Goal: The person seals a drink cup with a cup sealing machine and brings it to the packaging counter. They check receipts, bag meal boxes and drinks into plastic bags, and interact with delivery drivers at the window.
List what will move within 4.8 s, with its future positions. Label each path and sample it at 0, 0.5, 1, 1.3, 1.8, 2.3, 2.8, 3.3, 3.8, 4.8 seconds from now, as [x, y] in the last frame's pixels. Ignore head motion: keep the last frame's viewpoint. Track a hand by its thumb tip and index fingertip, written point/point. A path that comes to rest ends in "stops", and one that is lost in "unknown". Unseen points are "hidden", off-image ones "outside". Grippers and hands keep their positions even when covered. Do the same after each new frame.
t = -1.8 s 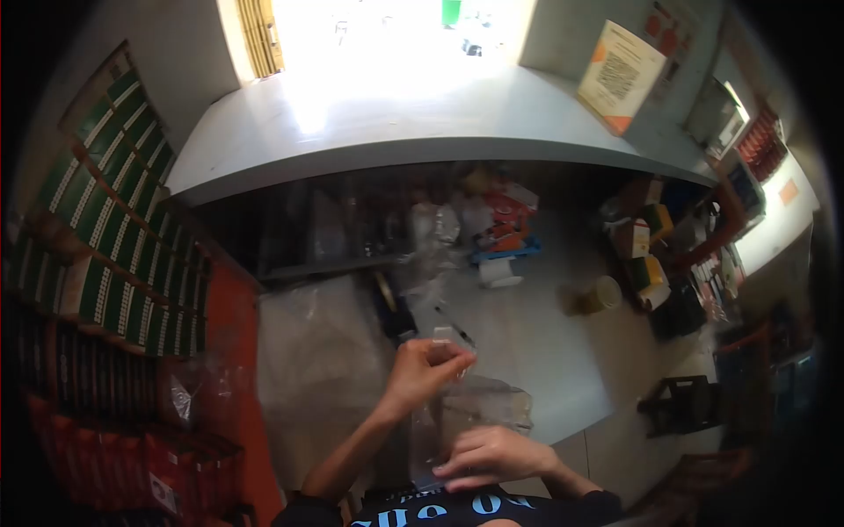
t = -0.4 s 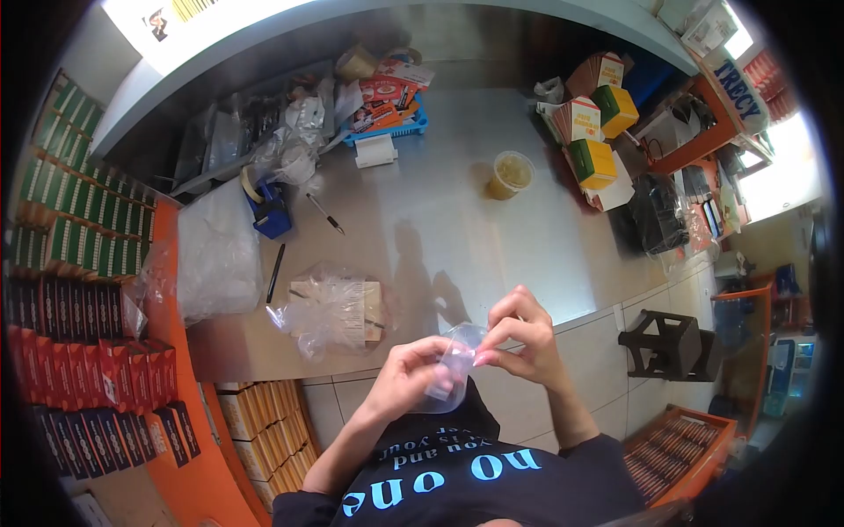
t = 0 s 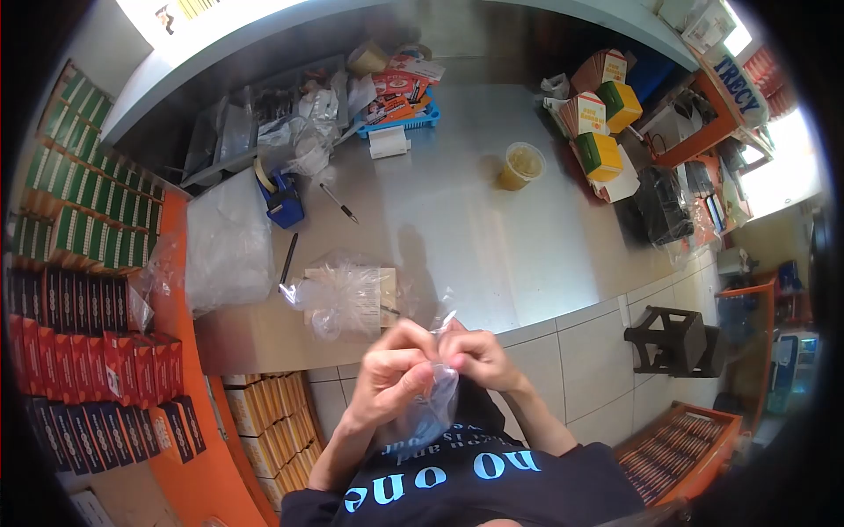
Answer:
clear plastic cup bag: [429, 395] [462, 356] [522, 244] [539, 224] [542, 221] [568, 232] [501, 206] [504, 192] [503, 221] [505, 215]
sealed cup of yellow drink: [520, 166] [520, 166] [520, 166] [520, 166] [520, 166] [520, 166] [517, 170] [531, 196] [508, 227] [507, 214]
left hand: [433, 367]/[428, 384] [459, 330]/[458, 334] [503, 210]/[511, 222] [526, 201]/[524, 210] [535, 230]/[536, 231] [536, 252]/[556, 275] [476, 195]/[467, 191] [492, 201]/[483, 197] [483, 233]/[485, 240] [474, 211]/[477, 225]
right hand: [450, 361]/[453, 373] [465, 325]/[467, 338] [518, 199]/[522, 220] [548, 175]/[543, 195] [563, 183]/[550, 212] [592, 194]/[579, 222] [538, 174]/[507, 133] [549, 176]/[530, 166] [496, 233]/[517, 199] [530, 211]/[533, 207]

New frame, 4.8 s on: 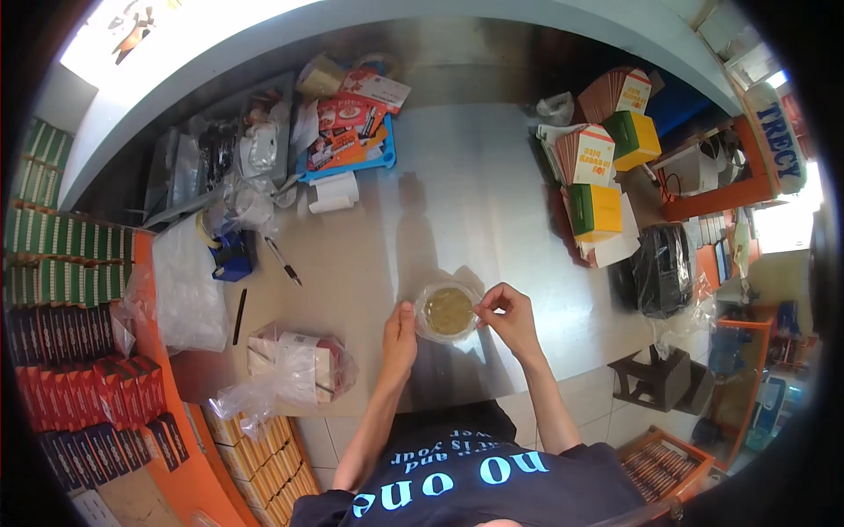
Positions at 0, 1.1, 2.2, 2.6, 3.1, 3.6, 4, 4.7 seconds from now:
clear plastic cup bag: [447, 312] [441, 279] [438, 294] [438, 300] [428, 305] [418, 312] [417, 319] [241, 471]
sealed cup of yellow drink: [448, 312] [441, 269] [423, 292] [423, 292] [423, 292] [423, 292] [405, 310] [206, 484]
left hand: [410, 305]/[416, 315] [426, 270]/[411, 279] [459, 302]/[452, 297] [459, 300]/[445, 300] [432, 331]/[437, 318] [421, 320]/[424, 323] [372, 327]/[378, 324] [246, 482]/[234, 452]
right hand: [478, 309]/[483, 306] [476, 309]/[470, 294] [467, 310]/[466, 300] [444, 336]/[458, 332] [443, 328]/[463, 328] [429, 329]/[444, 328] [465, 301]/[475, 315] [252, 425]/[228, 414]

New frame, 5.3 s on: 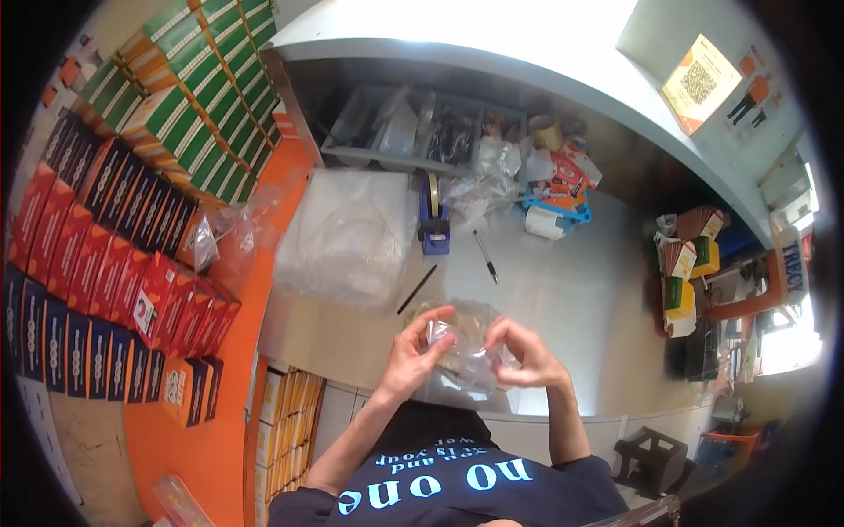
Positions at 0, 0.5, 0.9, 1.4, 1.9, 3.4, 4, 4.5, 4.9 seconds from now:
clear plastic cup bag: [459, 349] [433, 334] [417, 336] [412, 316] [419, 333] [408, 312] [411, 308] [417, 308] [407, 308]
sealed cup of yellow drink: [459, 343] [424, 320] [417, 332] [413, 316] stops
left hand: [455, 337]/[452, 314] [441, 357]/[440, 339] [421, 353]/[424, 344] [429, 312]/[434, 303] [440, 348]/[446, 354] [415, 322]/[417, 312] [413, 326]/[415, 316] [418, 334]/[421, 324] [413, 358]/[416, 312]
right hand: [498, 365]/[491, 352] [437, 187]/[436, 190] [409, 147]/[411, 145] [427, 227]/[433, 230] [445, 331]/[439, 333] [423, 338]/[428, 333] [425, 327]/[427, 317] [429, 330]/[434, 329] [492, 331]/[501, 301]

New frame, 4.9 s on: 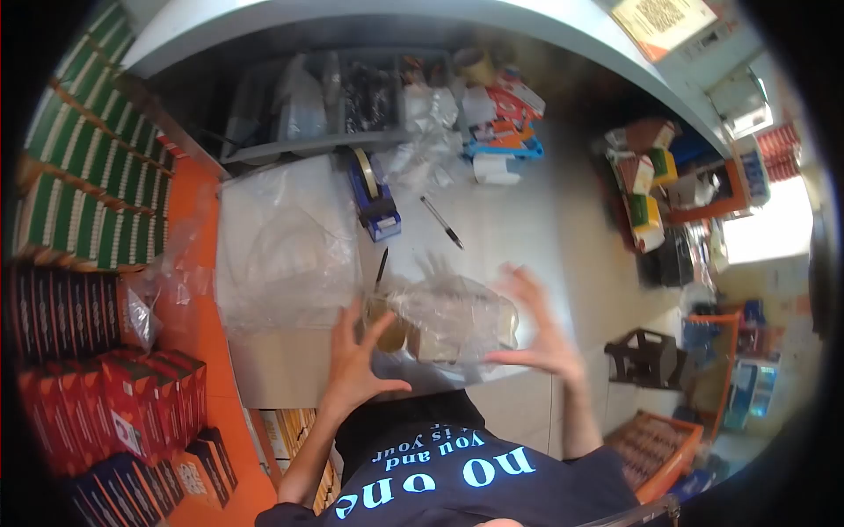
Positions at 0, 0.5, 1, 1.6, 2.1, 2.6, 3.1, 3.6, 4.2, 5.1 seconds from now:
clear plastic cup bag: [385, 327] [484, 293] hidden hidden hidden hidden hidden [561, 208] stops
sealed cup of yellow drink: [385, 329] [487, 291] hidden hidden hidden hidden hidden [559, 209] stops
meal box in tied plastic bag: [458, 321] [550, 292] hidden hidden hidden hidden hidden [604, 204] stops
large red and white meal box: hidden hidden hidden outside outside outside outside outside [514, 288] [514, 288]
small red and white meal box: hidden hidden hidden outside outside outside outside [512, 478] [599, 295] [593, 294]
printed paper receipt: hidden hidden hidden outside outside outside outside outside [462, 317] [431, 322]
clear pen with black grip: [442, 221] [442, 221] hidden hidden hidden hidden hidden hidden hidden [460, 332]
left hand: [412, 378]/[398, 330] [490, 306]/[468, 272] [576, 235]/[558, 212] outside outside outside outside outside [470, 338]/[466, 312] [430, 334]/[410, 299]
right hand: [496, 339]/[498, 303] [574, 262]/[570, 255] [570, 186]/[573, 171] [394, 466]/[377, 460] outside outside outside [558, 476]/[549, 474] [634, 324]/[618, 317] [426, 317]/[440, 323]

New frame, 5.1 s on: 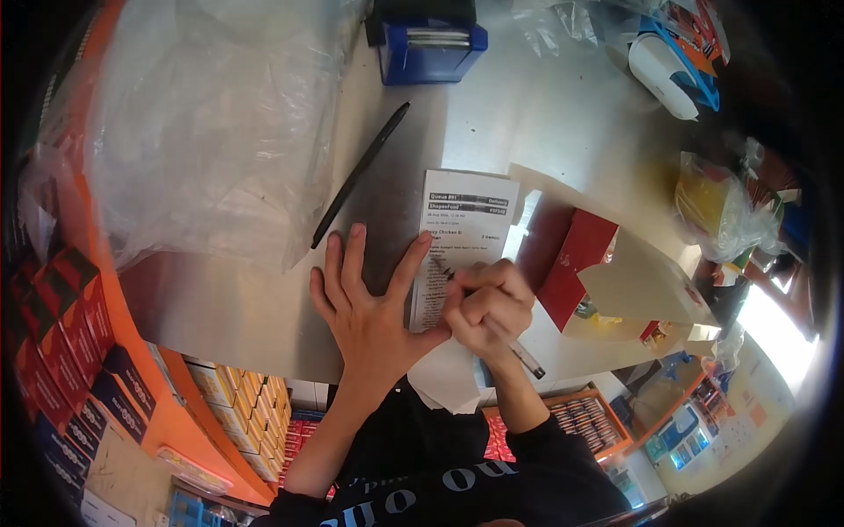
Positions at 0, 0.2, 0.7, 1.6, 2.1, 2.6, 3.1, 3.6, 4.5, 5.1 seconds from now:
small red and white meal box: [673, 329] [673, 329] [673, 329] [673, 329] [673, 329] [673, 329] [673, 329] [673, 329] [643, 331] [661, 324]
clear pen with black grip: [494, 327] [506, 321] [509, 349] [454, 314] [452, 323] [458, 322] [468, 324] stops
orange sauce sachet: [608, 284] [608, 284] [608, 284] [608, 284] [608, 284] [608, 284] [581, 306] stops
left hand: [440, 310]/[427, 240] [442, 311]/[425, 240] [436, 319]/[434, 255] [437, 340]/[444, 268] [441, 335]/[400, 240] [441, 335]/[415, 251] [442, 336]/[405, 246] [442, 347]/[424, 262] [686, 361]/[689, 324] [631, 359]/[620, 343]
right hand: [446, 289]/[472, 316] [464, 286]/[485, 319] [467, 325]/[488, 353] [476, 349]/[478, 327] [480, 349]/[485, 340] [489, 361]/[504, 350] [603, 349]/[613, 346] [635, 327]/[645, 308] [679, 329]/[675, 323] [638, 347]/[659, 315]

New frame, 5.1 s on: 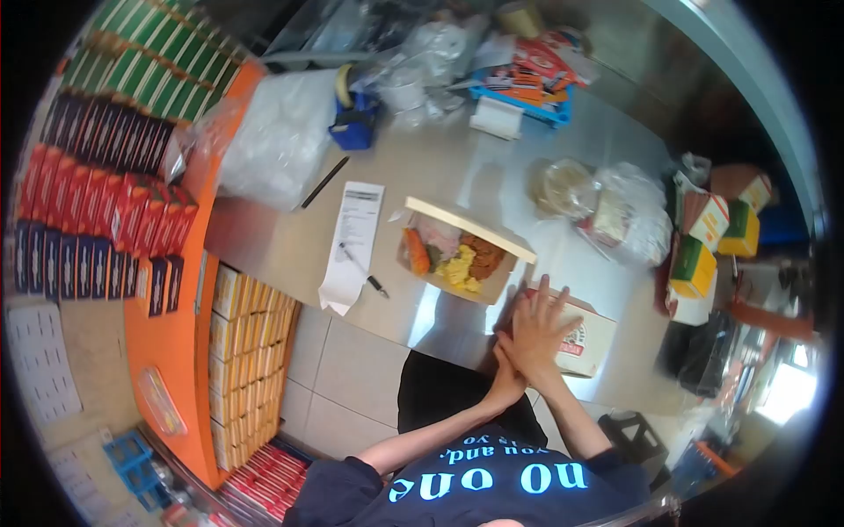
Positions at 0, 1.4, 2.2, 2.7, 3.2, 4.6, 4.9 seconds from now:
large red and white meal box: [459, 257] [452, 248] [443, 243] [444, 247] [464, 251] stops
clear plastic bag: hidden hidden hidden hidden hidden [174, 177] [216, 252]
left hand: [530, 363]/[505, 333] [467, 253]/[482, 231] [470, 269]/[489, 220] [436, 272]/[412, 263] [435, 270]/[459, 234] [239, 183]/[241, 168] [230, 262]/[245, 234]
right hand: [512, 328]/[530, 295] [502, 304]/[502, 289] [488, 271]/[509, 247] [407, 255]/[413, 251] [500, 296]/[493, 251] [173, 219]/[183, 201] [173, 314]/[179, 246]

